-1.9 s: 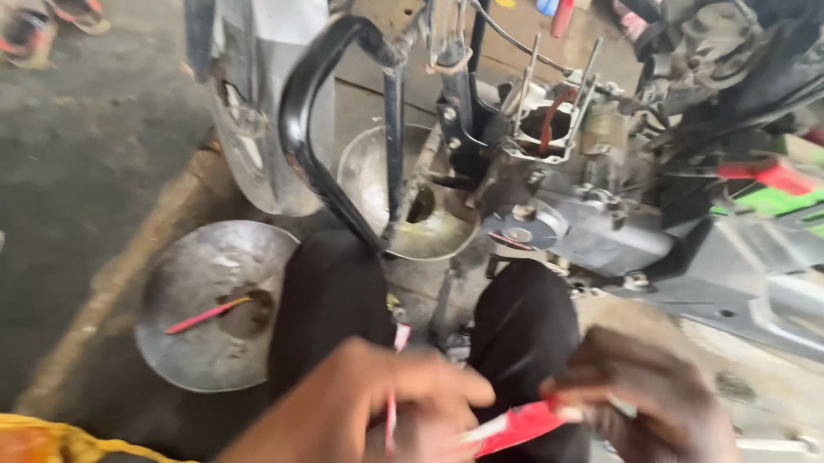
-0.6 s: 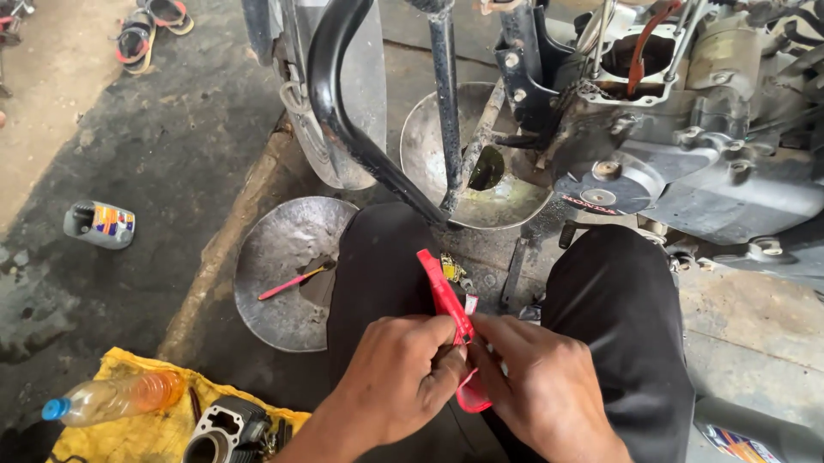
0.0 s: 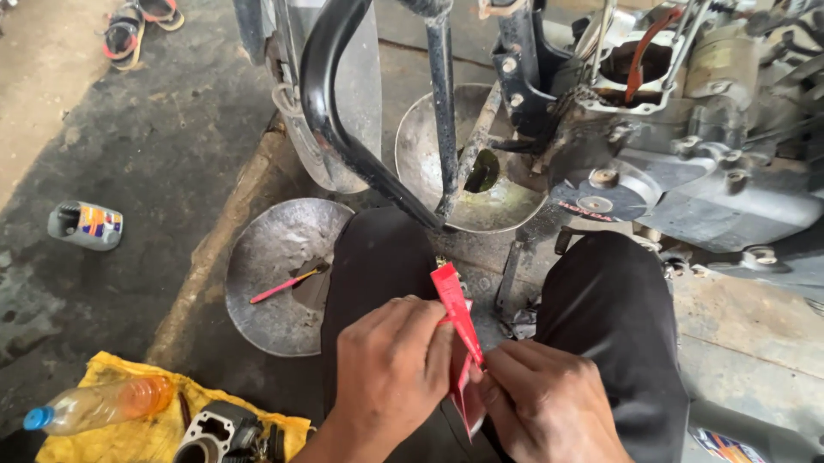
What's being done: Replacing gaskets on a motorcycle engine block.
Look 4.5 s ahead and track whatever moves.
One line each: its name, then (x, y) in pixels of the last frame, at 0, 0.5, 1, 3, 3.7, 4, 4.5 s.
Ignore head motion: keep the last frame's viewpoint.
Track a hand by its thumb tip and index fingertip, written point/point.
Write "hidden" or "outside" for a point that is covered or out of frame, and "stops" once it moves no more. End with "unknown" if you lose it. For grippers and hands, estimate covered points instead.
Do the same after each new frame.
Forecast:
red plastic parts packet: (461, 345) (434, 349) (377, 353) (648, 351) (701, 444) (727, 458) hidden
white card with gasket set: hidden hidden hidden (422, 371) (424, 373) (411, 344) (373, 361)
yellow paper cylinder gasket: hidden hidden hidden (442, 402) (408, 403) (385, 383) (353, 383)
left hand: (454, 324)/(439, 318) (395, 314)/(387, 311) (304, 338)/(316, 326) (411, 419)/(417, 381) (370, 415)/(365, 363) (344, 395)/(339, 352) (314, 393)/(313, 354)
right hand: (481, 376)/(494, 380) (469, 392)/(485, 390) (450, 341)/(449, 324) (790, 365)/(771, 363) (794, 462)/(766, 455) outside unknown

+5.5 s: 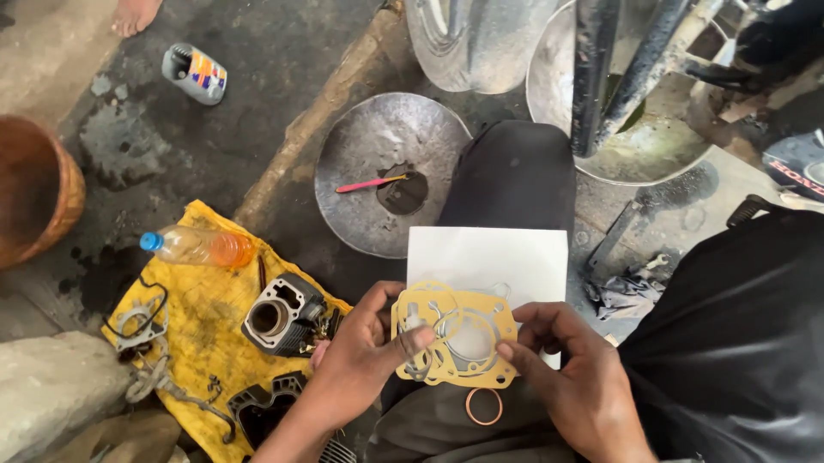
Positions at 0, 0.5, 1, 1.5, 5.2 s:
white card with gasket set: (487, 293) (499, 302) (501, 344) (503, 333) hidden
yellow paper cylinder gasket: (458, 338) (466, 340) (436, 354) (619, 348) (413, 353)
left hand: (432, 333)/(423, 302) (433, 355)/(430, 315) (426, 373)/(427, 335) (429, 358)/(431, 302) (384, 350)/(364, 296)
right hand: (501, 350)/(517, 323) (533, 326)/(538, 321) (549, 339)/(559, 330) (710, 331)/(702, 335) (595, 343)/(579, 310)

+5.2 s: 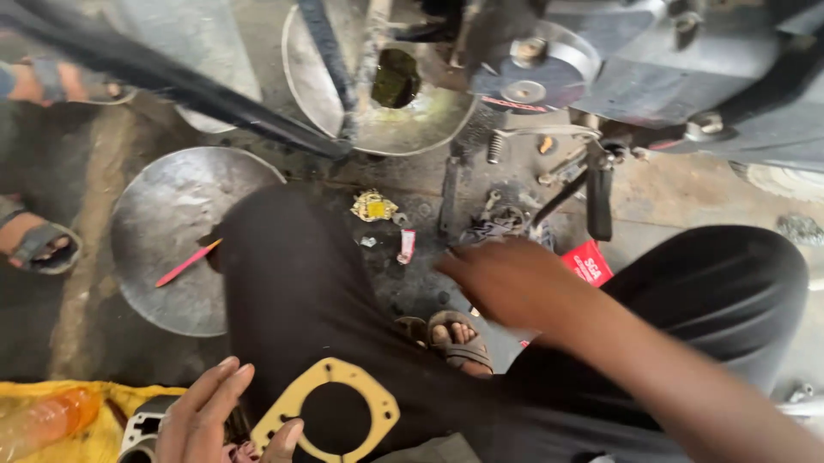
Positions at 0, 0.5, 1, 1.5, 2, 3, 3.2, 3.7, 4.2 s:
small red and white sealant tube: (407, 246) (403, 226) (430, 324) (466, 374) (483, 384) (475, 367) (470, 354) (467, 363) (461, 352)
right hand: (473, 294)/(449, 272) (410, 233)/(406, 232) (450, 317)/(444, 323) (584, 329)/(578, 311) (502, 399)/(506, 370) (475, 372)/(480, 372) (474, 376)/(474, 362) (476, 378)/(468, 364) (470, 368)/(464, 355)

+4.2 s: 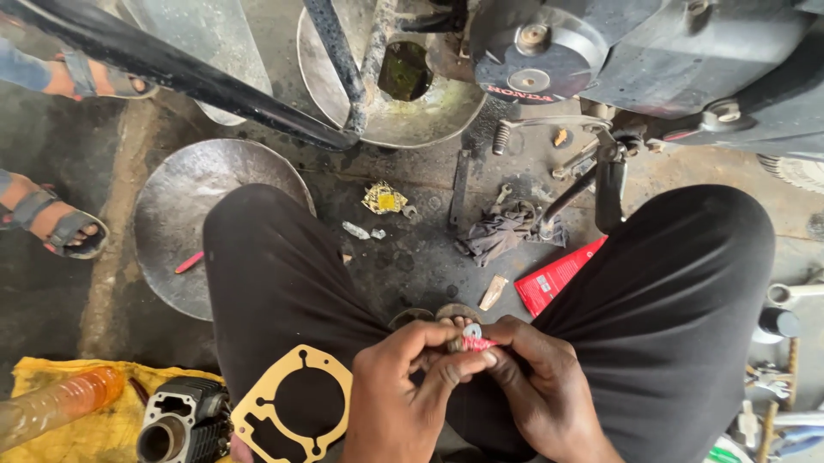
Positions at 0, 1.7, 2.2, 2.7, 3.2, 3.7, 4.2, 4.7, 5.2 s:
yellow paper cylinder gasket: (296, 406) (296, 406) (296, 406) (296, 406) (321, 444) (346, 431) (419, 293) (449, 294) (441, 282)
small red and white sealant tube: (475, 341) (497, 325) (550, 438) (550, 438) hidden hidden hidden hidden hidden
left hand: (485, 357)/(465, 339) (501, 338)/(481, 340) unknown
right hand: (480, 356)/(474, 344) (499, 348)/(497, 323) (617, 430)/(622, 382) (591, 440)/(580, 440) (549, 456)/(535, 426) (541, 385)/(548, 376) (515, 238)/(504, 231) (474, 255)/(471, 248) (525, 231)/(523, 222)

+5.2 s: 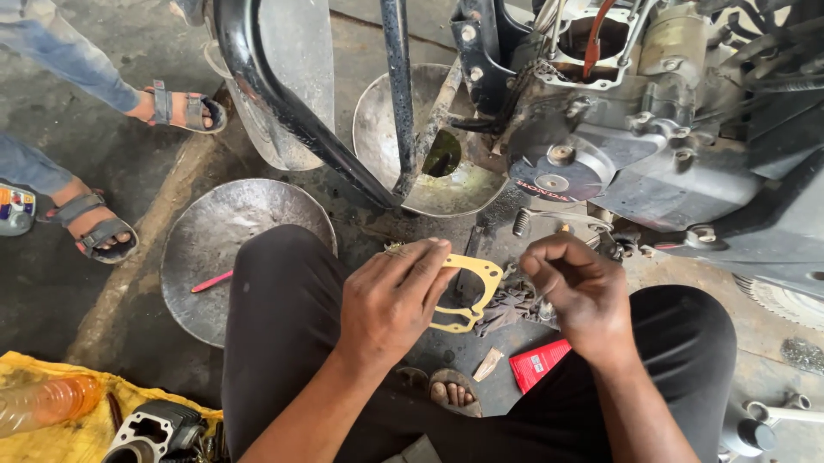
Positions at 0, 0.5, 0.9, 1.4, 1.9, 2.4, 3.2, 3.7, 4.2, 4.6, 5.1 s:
yellow paper cylinder gasket: (457, 292) (463, 292) (469, 289) (456, 271) (454, 277) (467, 280) (461, 260) (471, 287) (460, 279) (461, 273) (460, 289)
left hand: (456, 275)/(448, 245) (458, 269)/(437, 240) (467, 273)/(457, 233) (460, 261)/(441, 208) (444, 261)/(441, 236) (447, 259)/(438, 240) (448, 261)/(426, 220) (457, 279)/(473, 261) (461, 278)/(453, 256) (463, 274)/(448, 260) (473, 281)/(471, 262)
right hand: (527, 268)/(524, 262) (495, 277)/(493, 274) (490, 273)/(485, 268) (494, 269)/(490, 266) (509, 263)/(504, 258) (503, 255)/(502, 255) (506, 256)/(502, 255) (499, 261)/(489, 264) (505, 253)/(503, 263) (518, 250)/(506, 249) (502, 258)/(496, 268)

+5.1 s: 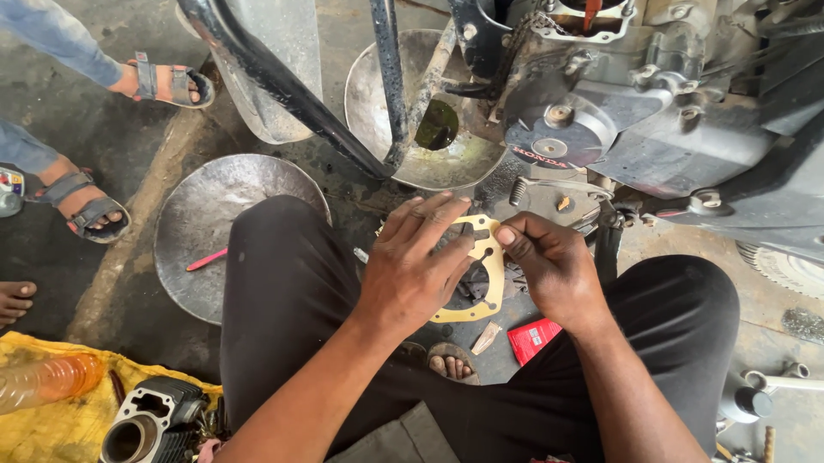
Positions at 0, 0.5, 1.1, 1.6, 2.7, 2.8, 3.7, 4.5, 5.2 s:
left hand: (470, 259)/(467, 239) (473, 266)/(472, 253) (472, 269)/(475, 253) (460, 254)/(454, 234) (460, 254)/(454, 214) (456, 248)/(448, 210) (476, 263)/(462, 232) (471, 251)/(451, 214) (462, 235)/(438, 211)
right hand: (500, 235)/(494, 245) (486, 234)/(487, 240) (486, 227)/(480, 233) (483, 258)/(490, 253) (484, 245)/(502, 272) (485, 252)/(490, 267) (496, 229)/(487, 250) (488, 264)/(475, 233) (507, 223)/(498, 245)

